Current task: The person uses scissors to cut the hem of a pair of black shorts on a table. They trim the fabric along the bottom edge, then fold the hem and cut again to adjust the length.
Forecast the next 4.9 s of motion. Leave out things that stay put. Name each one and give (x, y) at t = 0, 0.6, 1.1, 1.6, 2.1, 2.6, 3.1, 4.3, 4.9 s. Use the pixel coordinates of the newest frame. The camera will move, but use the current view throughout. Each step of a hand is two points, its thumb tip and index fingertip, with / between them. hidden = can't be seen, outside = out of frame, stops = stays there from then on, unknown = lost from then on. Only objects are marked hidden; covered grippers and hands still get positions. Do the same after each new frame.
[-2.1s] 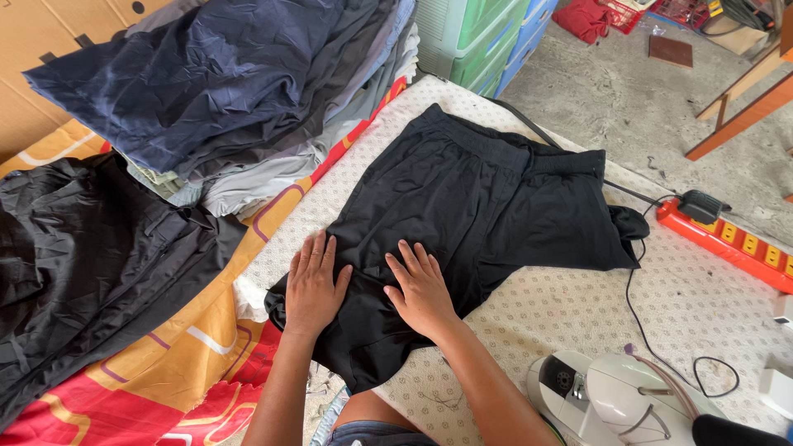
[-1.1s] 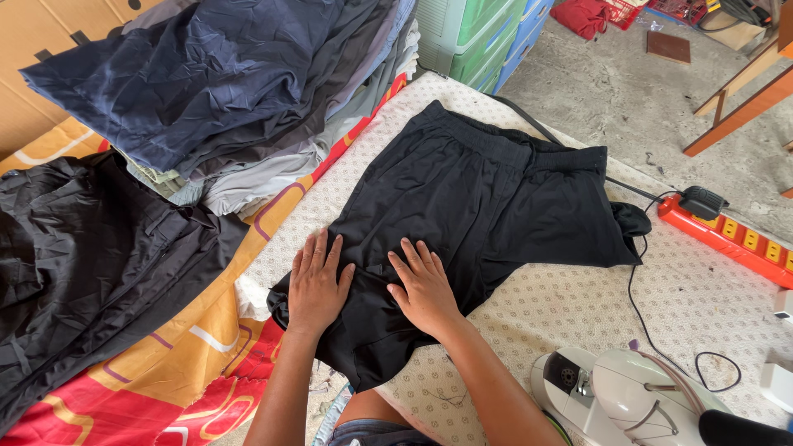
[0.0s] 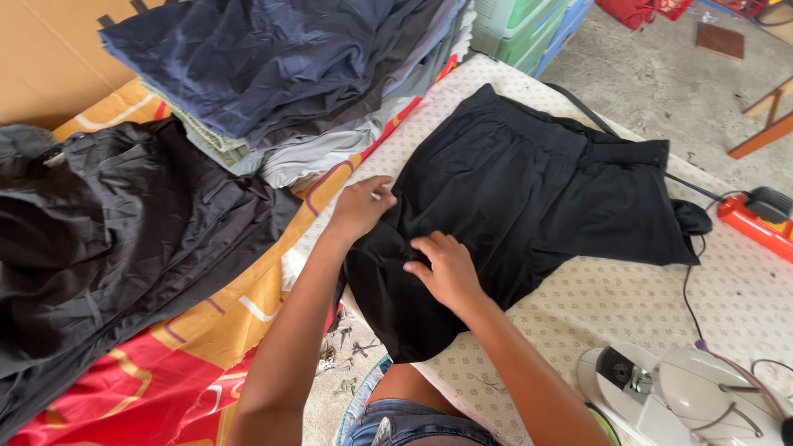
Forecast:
black shorts: (506, 208) (512, 197) (533, 196) (530, 195) (532, 194) (537, 185) (532, 187) (535, 190) (541, 191)
scissors with black and green handles: hidden (524, 372) (524, 372) (541, 387) (585, 328) (608, 170) (484, 152) (478, 339) (483, 339)
left hand: (393, 201)/(390, 180) (397, 223)/(405, 208) (447, 216)/(429, 157) (441, 229)/(475, 189) (454, 194)/(442, 199) (454, 220)/(452, 189) (448, 233)/(461, 220) (447, 284)/(444, 217) (457, 305)/(448, 217)
right hand: (407, 266)/(414, 245) (490, 231)/(489, 220) (543, 429)/(544, 395) (557, 441)/(569, 412) (535, 361)/(533, 348) (530, 208)/(549, 192) (468, 187)/(488, 176) (478, 394)/(484, 393) (467, 386)/(472, 391)

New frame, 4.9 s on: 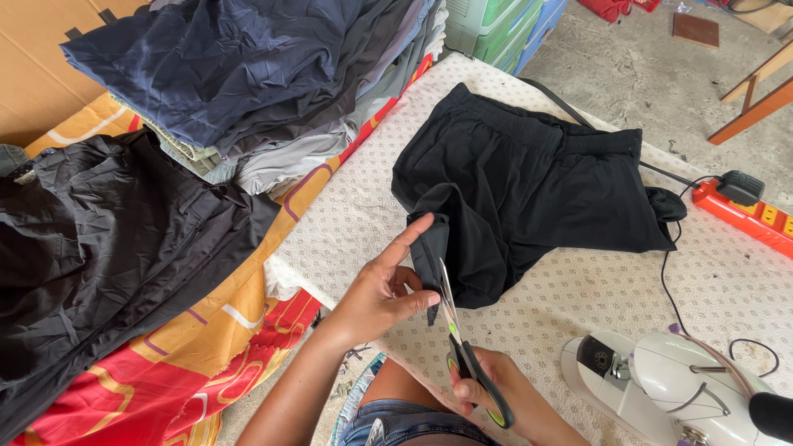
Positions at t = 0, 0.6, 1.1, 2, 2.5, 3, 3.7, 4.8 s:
scissors with black and green handles: (457, 337) (458, 334) (458, 332) (468, 345) (459, 338) (459, 338) (460, 357) (475, 374)
left hand: (441, 303)/(429, 217) (446, 308)/(422, 218) (446, 309)/(423, 219) (416, 278)/(414, 223) (426, 301)/(429, 238) (425, 301)/(429, 239) (407, 277)/(406, 237) (428, 312)/(427, 249)
right hand: (454, 384)/(460, 388) (450, 377)/(457, 379) (449, 375)/(459, 381) (471, 393)/(474, 398) (458, 390)/(466, 391) (460, 383)/(463, 385) (464, 409)/(478, 412) (494, 427)/(487, 433)

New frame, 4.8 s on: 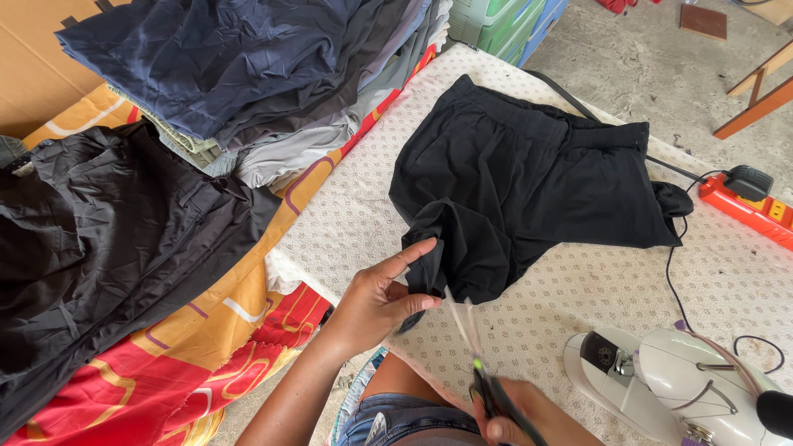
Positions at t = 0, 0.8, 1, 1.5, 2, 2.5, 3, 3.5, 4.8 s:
scissors with black and green handles: (480, 369) (460, 363) (456, 346) (456, 349) (460, 366) (452, 370) (450, 352) (459, 365) (452, 351)
left hand: (433, 307)/(433, 243) (430, 310)/(418, 238) (436, 306)/(425, 243) (415, 284)/(418, 258) (413, 308)/(418, 255) (417, 310)/(415, 254) (428, 317)/(421, 253) (411, 310)/(410, 248) (432, 322)/(422, 252)
right hand: (498, 422)/(491, 428) (464, 409)/(473, 416) (454, 393)/(465, 396) (451, 397)/(467, 397) (463, 417)/(478, 420) (463, 417)/(471, 426) (449, 400)/(460, 406) (466, 411)/(473, 420) (455, 397)/(465, 408)

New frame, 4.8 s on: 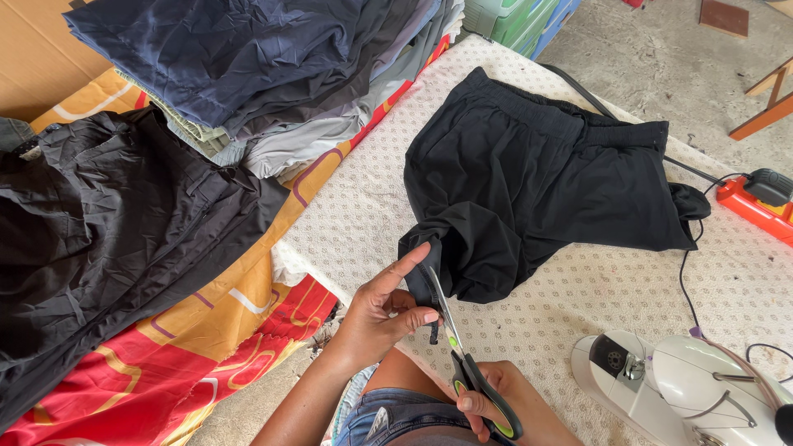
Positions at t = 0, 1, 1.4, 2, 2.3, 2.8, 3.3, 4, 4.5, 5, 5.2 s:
scissors with black and green handles: (456, 348) (462, 357) (464, 364) (484, 274) (464, 276) (458, 362) (462, 366) (461, 361) (467, 359) (495, 290) (472, 267)
left hand: (437, 320)/(429, 248) (406, 289)/(416, 249) (410, 297)/(413, 250) (425, 307)/(426, 262) (396, 309)/(400, 263) (405, 302)/(402, 248) (412, 303)/(412, 249) (414, 305)/(417, 250) (417, 308)/(419, 255) (424, 306)/(424, 263) (428, 310)/(429, 269)
right hand: (458, 395)/(467, 406) (469, 401)/(476, 413) (474, 412)/(481, 421) (426, 317)/(442, 292) (423, 313)/(435, 297) (456, 417)/(468, 419) (464, 420)/(480, 424) (461, 412)/(478, 424) (465, 407)/(479, 420) (433, 333)/(459, 295) (424, 295)/(438, 275)

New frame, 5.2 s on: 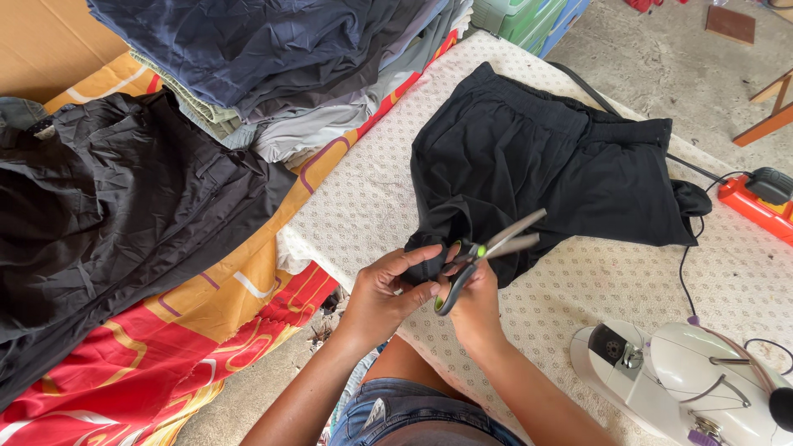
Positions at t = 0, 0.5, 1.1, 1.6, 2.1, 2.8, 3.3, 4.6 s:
scissors with black and green handles: (480, 253) (508, 247) (502, 252) (472, 362) (463, 345) (462, 340) (464, 348) (492, 342)
left hand: (436, 291)/(439, 251) (428, 278)/(437, 260) (428, 295)/(440, 260) (429, 293)/(442, 252) (442, 302)/(446, 242) (447, 306)/(446, 245) (435, 286)/(441, 246) (420, 264)/(425, 243)
right hand: (431, 279)/(446, 259) (456, 276)/(470, 259) (460, 289)/(468, 276) (480, 409)/(489, 422) (460, 390)/(472, 397) (457, 384)/(466, 395) (458, 393)/(470, 401) (492, 367)/(523, 371)

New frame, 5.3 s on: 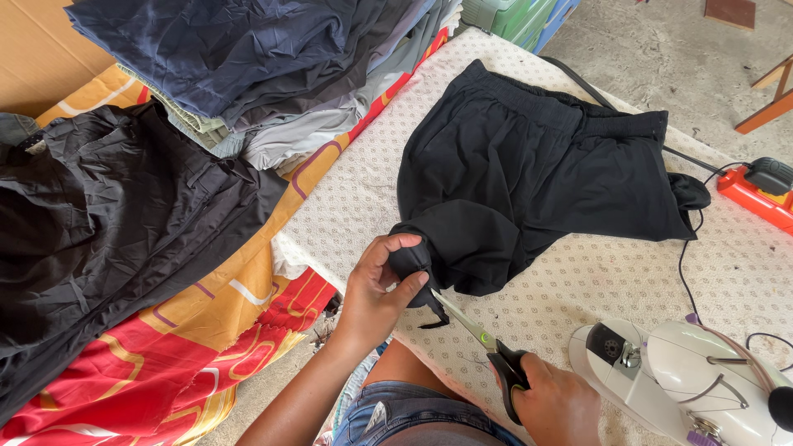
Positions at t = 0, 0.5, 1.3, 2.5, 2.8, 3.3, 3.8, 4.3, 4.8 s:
black shorts: (534, 171) (536, 172) (525, 179) (525, 178) (523, 179) (522, 180) (521, 180) (514, 180) (505, 179)
scissors with black and green handles: (489, 343) (471, 360) (438, 334) (447, 342) (445, 341) (448, 356) (439, 348) (488, 317) (567, 229)
left hand: (426, 274)/(419, 238) (426, 285)/(417, 237) (387, 291)/(379, 244) (411, 302)/(397, 252) (406, 293)/(387, 255) (395, 282)/(386, 250) (407, 298)/(400, 252) (360, 258)/(347, 236) (347, 241)/(365, 218)
right hand: (500, 364)/(527, 367) (473, 410)/(483, 410) (444, 378)/(464, 371) (447, 390)/(464, 386) (449, 389)/(461, 390) (453, 399)/(466, 406) (443, 395)/(454, 394) (478, 360)/(509, 365) (550, 262)/(587, 259)

